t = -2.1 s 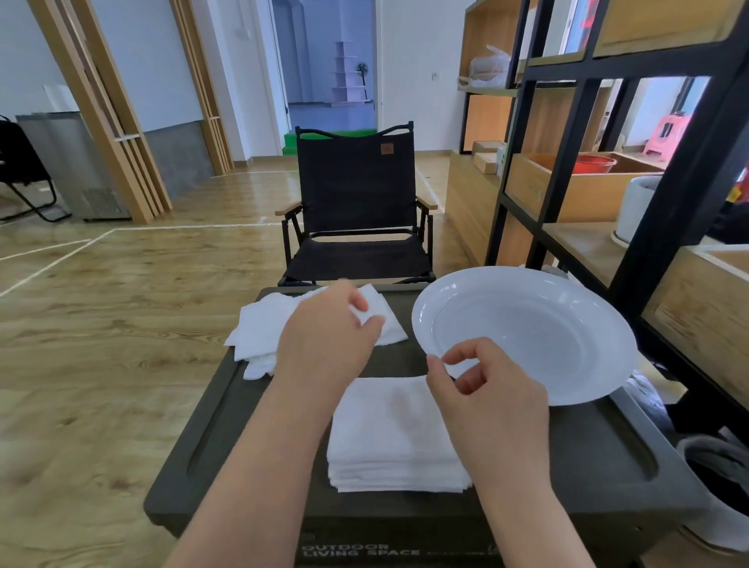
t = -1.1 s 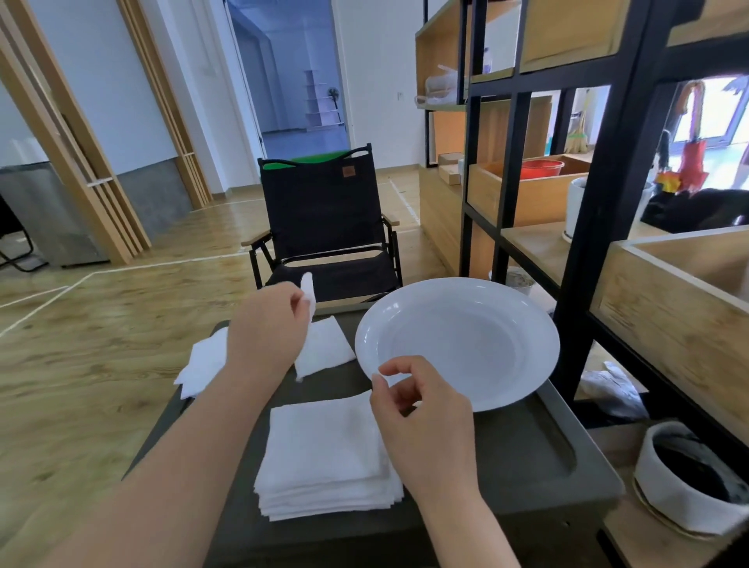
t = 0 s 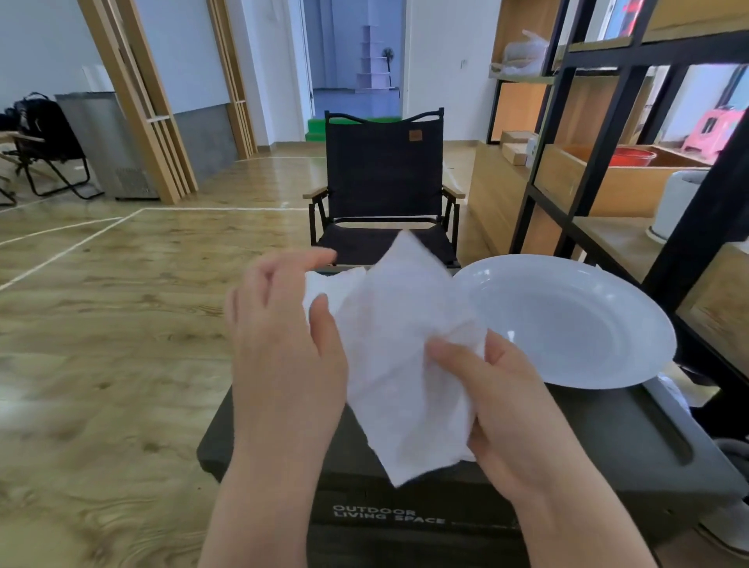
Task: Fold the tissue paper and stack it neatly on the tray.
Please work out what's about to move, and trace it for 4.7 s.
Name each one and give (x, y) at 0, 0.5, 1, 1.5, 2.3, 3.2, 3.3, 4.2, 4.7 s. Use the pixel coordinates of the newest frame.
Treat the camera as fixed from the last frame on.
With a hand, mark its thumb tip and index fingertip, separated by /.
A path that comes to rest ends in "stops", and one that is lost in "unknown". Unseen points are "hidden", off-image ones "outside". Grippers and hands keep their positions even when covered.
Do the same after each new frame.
white tissue: (407, 354) (434, 365) (431, 356) (430, 343) (426, 388) (441, 399) (441, 399) hidden hidden
white tissue: (406, 296) (406, 296) (406, 296) (406, 296) (406, 296) (444, 309) (444, 329) (418, 394) (418, 394)
left hand: (323, 294)/(337, 251) (404, 329)/(400, 305) (393, 318)/(391, 307) (394, 311)/(400, 327) (379, 367)/(365, 349) (412, 306)/(428, 301) (398, 299)/(427, 309) (307, 340)/(295, 326) (293, 322)/(295, 306)
right hand: (429, 334)/(418, 316) (470, 315)/(463, 291) (453, 319)/(479, 262) (468, 316)/(451, 323) (459, 365)/(479, 356) (481, 314)/(470, 301) (475, 319)/(457, 319) (446, 368)/(473, 390) (446, 353)/(467, 381)

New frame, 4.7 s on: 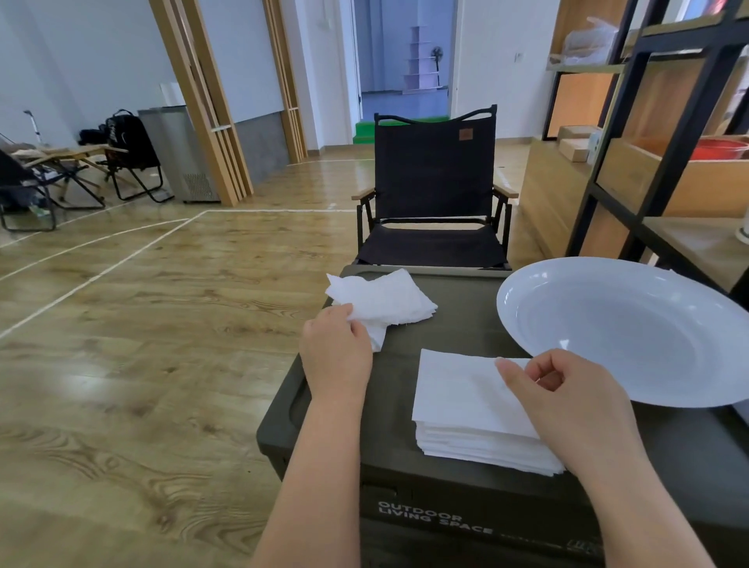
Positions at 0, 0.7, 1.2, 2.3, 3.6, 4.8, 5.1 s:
white tissue: (360, 299) (412, 306) (476, 322) (494, 415) stops
white tissue: hidden (405, 344) hidden (407, 345) (493, 353) (511, 357) (497, 327)
left hand: (345, 318)/(346, 302) (382, 277)/(395, 281) (464, 277)/(455, 294) (412, 352)/(403, 324) (482, 312)/(472, 341) (463, 315)/(488, 299) (428, 301)/(469, 304)
right hand: (500, 356)/(524, 387) (496, 338)/(512, 334) (502, 341)/(488, 339) (506, 357)/(540, 377) (546, 310)/(575, 286) (557, 327)/(544, 301) (585, 329)/(536, 319)

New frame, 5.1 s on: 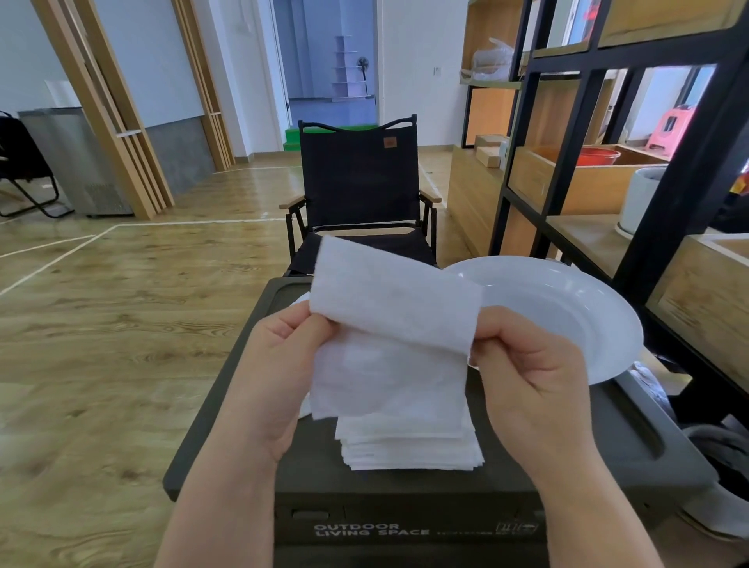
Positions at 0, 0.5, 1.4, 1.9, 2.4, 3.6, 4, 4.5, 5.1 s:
white tissue: (392, 340) (399, 354) (401, 395) (394, 397) (394, 397) (394, 397) (394, 397) (394, 397) hidden
white tissue: hidden hidden hidden (306, 382) (313, 329) (401, 341) (435, 326) (436, 327) (424, 368)
left hand: (339, 315)/(376, 315) (360, 305)/(381, 312) (365, 363)/(327, 394) (306, 383)/(278, 374) (317, 318)/(318, 336) (331, 309)/(359, 310) (364, 294)/(364, 304) (411, 307)/(422, 316) (419, 357)/(418, 353)
right hand: (479, 331)/(435, 326) (456, 310)/(433, 294) (449, 358)/(457, 395) (460, 331)/(472, 354) (410, 344)/(422, 324) (446, 330)/(433, 308) (451, 326)/(439, 296) (432, 348)/(412, 302) (452, 318)/(438, 316)

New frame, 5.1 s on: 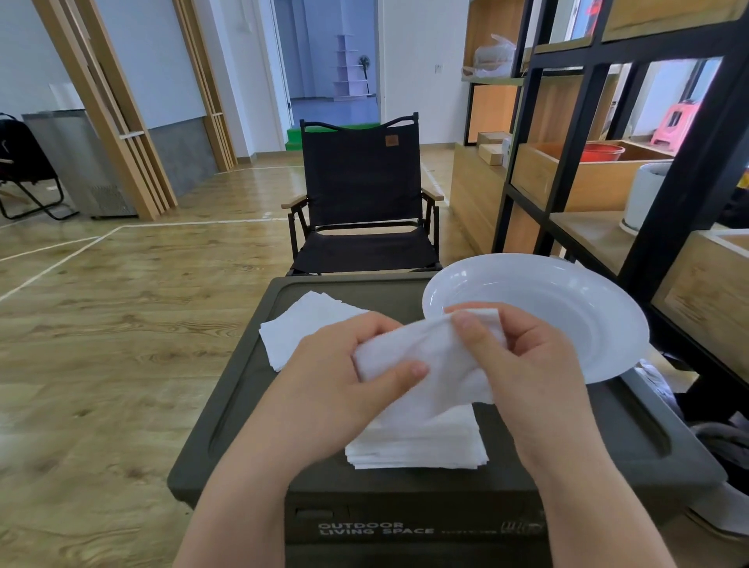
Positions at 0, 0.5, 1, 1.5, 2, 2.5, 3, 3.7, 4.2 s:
white tissue: (427, 365) (398, 389) (380, 391) (380, 391) (380, 391) hidden hidden hidden hidden
white tissue: hidden (308, 329) (309, 326) (316, 330) (370, 306) (433, 360) (433, 382) (406, 357) (417, 356)
left hand: (422, 355)/(420, 350) (362, 347)/(333, 387) (317, 348)/(310, 354) (278, 330)/(286, 331) (336, 278)/(355, 285) (405, 321)/(405, 312) (414, 344)/(408, 319) (420, 337)/(407, 287) (367, 295)/(387, 302)
right hand: (455, 315)/(441, 313) (437, 349)/(458, 385) (414, 356)/(413, 345) (416, 361)/(413, 350) (374, 352)/(417, 278) (447, 333)/(445, 320) (429, 352)/(432, 315) (408, 344)/(415, 343) (454, 323)/(450, 297)

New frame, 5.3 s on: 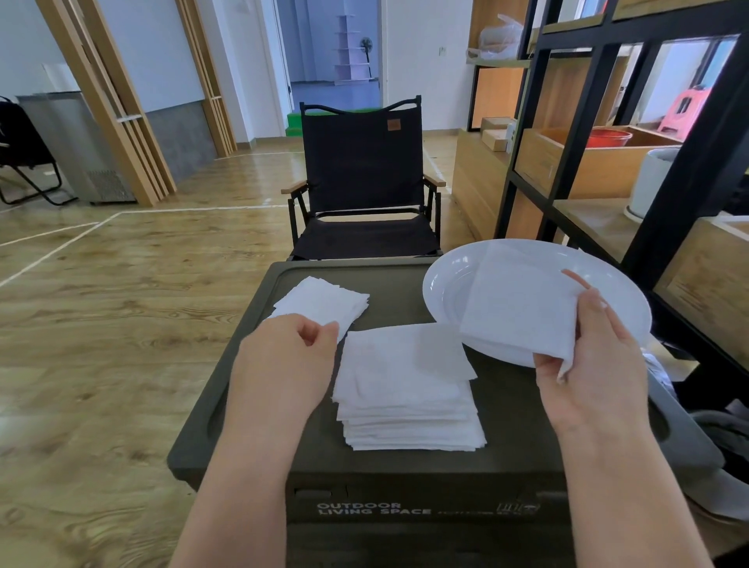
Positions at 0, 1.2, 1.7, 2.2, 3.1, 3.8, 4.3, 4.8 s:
white tissue: (401, 363) (401, 364) (398, 369) (409, 374) (410, 375) hidden hidden hidden
white tissue: (521, 302) (510, 310) (498, 310) (492, 308) (484, 314) (406, 344) (408, 375) (406, 377)
left hand: (337, 317)/(326, 352) (355, 358)/(333, 396) (343, 309)/(341, 304) (358, 316)/(367, 344) (361, 357)/(351, 387) (380, 306)/(364, 363) (348, 319)/(323, 382) (382, 352)/(341, 409)
right hand: (587, 289)/(578, 268) (571, 287)/(563, 269) (561, 288)/(542, 264) (553, 287)/(543, 268) (544, 288)/(534, 267) (460, 299)/(432, 297) (476, 332)/(481, 364) (455, 353)/(473, 409)

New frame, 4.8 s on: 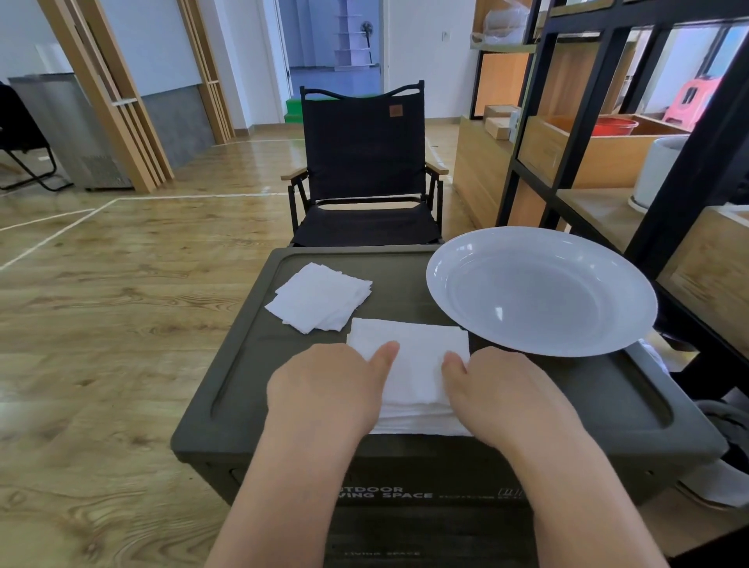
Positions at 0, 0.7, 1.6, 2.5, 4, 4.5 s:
white tissue: (314, 297) (321, 292) (413, 316) (412, 362) stops
white tissue: hidden hidden (311, 275) (335, 303) (429, 311) (443, 304)
left hand: (387, 338)/(345, 393) (297, 304)/(299, 314) (375, 293)/(371, 327) (327, 324)/(319, 327) (404, 264)/(397, 197) (345, 226)/(430, 274)
right hand: (460, 339)/(478, 395) (471, 298)/(475, 346) (437, 299)/(434, 322) (461, 294)/(471, 301) (437, 307)/(427, 295) (471, 292)/(453, 268)

